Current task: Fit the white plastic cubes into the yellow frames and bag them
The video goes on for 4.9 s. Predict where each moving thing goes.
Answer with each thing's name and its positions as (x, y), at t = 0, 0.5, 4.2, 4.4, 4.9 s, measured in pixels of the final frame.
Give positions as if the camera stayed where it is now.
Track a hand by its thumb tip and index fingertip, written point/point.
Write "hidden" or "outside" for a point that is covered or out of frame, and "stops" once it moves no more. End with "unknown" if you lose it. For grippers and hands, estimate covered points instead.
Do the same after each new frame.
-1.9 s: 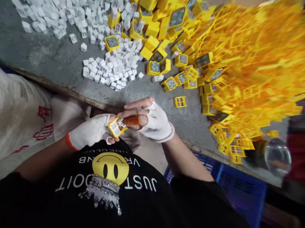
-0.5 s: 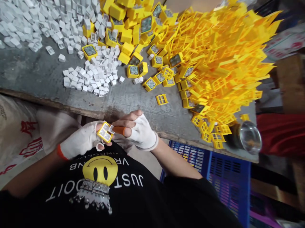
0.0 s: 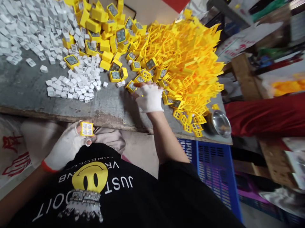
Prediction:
yellow plastic housing: (132, 87) (121, 100) hidden hidden hidden
yellow four-slot plastic frame: (143, 102) (143, 102) (85, 139) (78, 130) (88, 124)
white plastic cube: hidden hidden (117, 85) (117, 85) (100, 110)
left hand: (86, 125)/(88, 125) (83, 129)/(84, 123) (82, 128)/(89, 124) (77, 122)/(83, 120) (83, 117)/(91, 118)
right hand: (129, 94)/(132, 88) (119, 102)/(124, 92) (80, 152)/(76, 129) (115, 94)/(115, 89) (101, 110)/(102, 107)

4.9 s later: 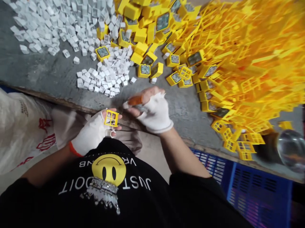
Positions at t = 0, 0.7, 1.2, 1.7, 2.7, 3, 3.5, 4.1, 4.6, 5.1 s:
yellow four-slot plastic frame: (112, 118) (104, 117) (108, 120) (102, 119) (104, 125) (103, 120) (102, 123) (102, 123) (101, 118) (107, 133)
white plastic cube: (126, 105) (109, 115) (108, 116) hidden hidden hidden hidden hidden hidden hidden
white plastic cube: (154, 80) (131, 99) (113, 113) (103, 117) hidden hidden hidden hidden hidden hidden
white plastic cube: (133, 80) (133, 80) (133, 80) (131, 80) (106, 126) (106, 122) (104, 121) hidden hidden hidden
left hand: (106, 110)/(113, 112) (102, 109)/(106, 112) (105, 113)/(110, 112) (97, 112)/(103, 113) (101, 119)/(105, 117) (98, 113)/(103, 115) (98, 118)/(101, 114) (100, 118)/(101, 114) (94, 112)/(100, 112) (103, 120)/(111, 124)
right hand: (125, 105)/(126, 102) (152, 78)/(154, 77) (113, 116)/(116, 112) (133, 84)/(135, 76) (114, 131)/(110, 127) (112, 129)/(107, 126) (107, 128)/(109, 124) (116, 117)/(114, 116) (119, 99)/(122, 97) (106, 138)/(101, 134)

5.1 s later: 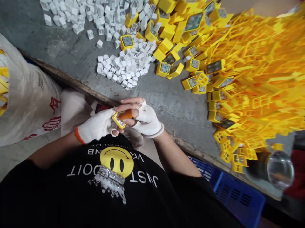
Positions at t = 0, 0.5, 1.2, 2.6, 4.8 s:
yellow four-slot plastic frame: (119, 120) (119, 112) (119, 111) (121, 113) hidden
yellow plastic housing: (164, 69) (162, 66) (152, 96) (129, 113) hidden
left hand: (115, 109)/(123, 113) (115, 105)/(122, 109) (116, 104)/(121, 105) (123, 106)/(126, 104) unknown
right hand: (121, 124)/(115, 120) (160, 68)/(165, 58) (165, 94)/(162, 90) (131, 124)/(127, 105) (23, 107)/outside

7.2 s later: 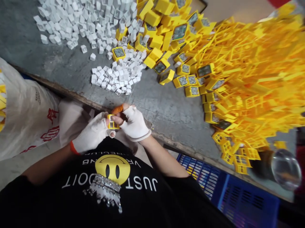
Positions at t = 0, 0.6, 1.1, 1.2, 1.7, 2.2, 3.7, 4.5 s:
yellow four-slot plastic frame: (113, 122) (110, 116) (113, 119) (113, 122) (106, 113) (112, 122) (112, 116) (116, 119)
yellow plastic housing: (167, 77) (167, 77) (167, 77) (167, 77) (167, 77) (167, 77) (169, 72) (145, 105)
white plastic cube: hidden (128, 94) (115, 115) (114, 118) (108, 110) hidden hidden hidden
left hand: (110, 118)/(110, 117) (108, 110)/(110, 109) (110, 119)/(111, 112) (111, 122)/(111, 114) (105, 110)/(105, 107) (110, 120)/(111, 114) (110, 112)/(109, 108) (113, 116)/(115, 109)
right hand: (107, 116)/(111, 117) (128, 95)/(130, 96) (112, 113)/(120, 118) (110, 117)/(120, 119) (130, 89)/(131, 88) (114, 123)/(117, 122) (165, 80)/(172, 65) (138, 113)/(141, 98)

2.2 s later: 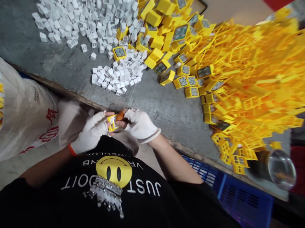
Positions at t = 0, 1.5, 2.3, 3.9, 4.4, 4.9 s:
yellow four-slot plastic frame: (112, 123) (113, 117) (116, 120) hidden hidden hidden
yellow plastic housing: (167, 78) (168, 73) (146, 106) hidden hidden hidden
left hand: (111, 121)/(111, 115) (111, 113)/(109, 109) (114, 117)/(116, 110) unknown
right hand: (114, 124)/(117, 123) (164, 81)/(172, 66) (138, 114)/(141, 98) unknown

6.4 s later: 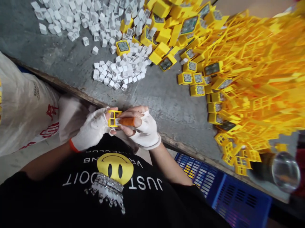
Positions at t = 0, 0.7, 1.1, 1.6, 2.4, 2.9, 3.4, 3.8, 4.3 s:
yellow four-slot plastic frame: (115, 118) (111, 115) (109, 117) (102, 112) (99, 113) (96, 111) (103, 114) (104, 111) (111, 115)
yellow plastic housing: (167, 63) (167, 63) (167, 63) (167, 63) (167, 63) (167, 63) (167, 63) (174, 52) (157, 96)
white plastic cube: (118, 121) (113, 118) (111, 120) (105, 115) hidden hidden hidden hidden hidden
white plastic cube: hidden (117, 110) (111, 114) (104, 109) hidden hidden hidden hidden hidden
white plastic cube: hidden hidden hidden (117, 91) (103, 115) hidden hidden hidden hidden
left hand: (113, 112)/(115, 111) (106, 111)/(110, 107) (104, 113)/(108, 111) (97, 106)/(102, 107) (100, 119)/(94, 109) (91, 107)/(93, 105) (103, 109)/(106, 108) (103, 107)/(106, 107) (110, 109)/(112, 109)
right hand: (118, 129)/(116, 126) (117, 107)/(118, 109) (117, 99)/(119, 95) (117, 92)/(119, 91) (103, 118)/(109, 120) (111, 89)/(112, 82) unknown

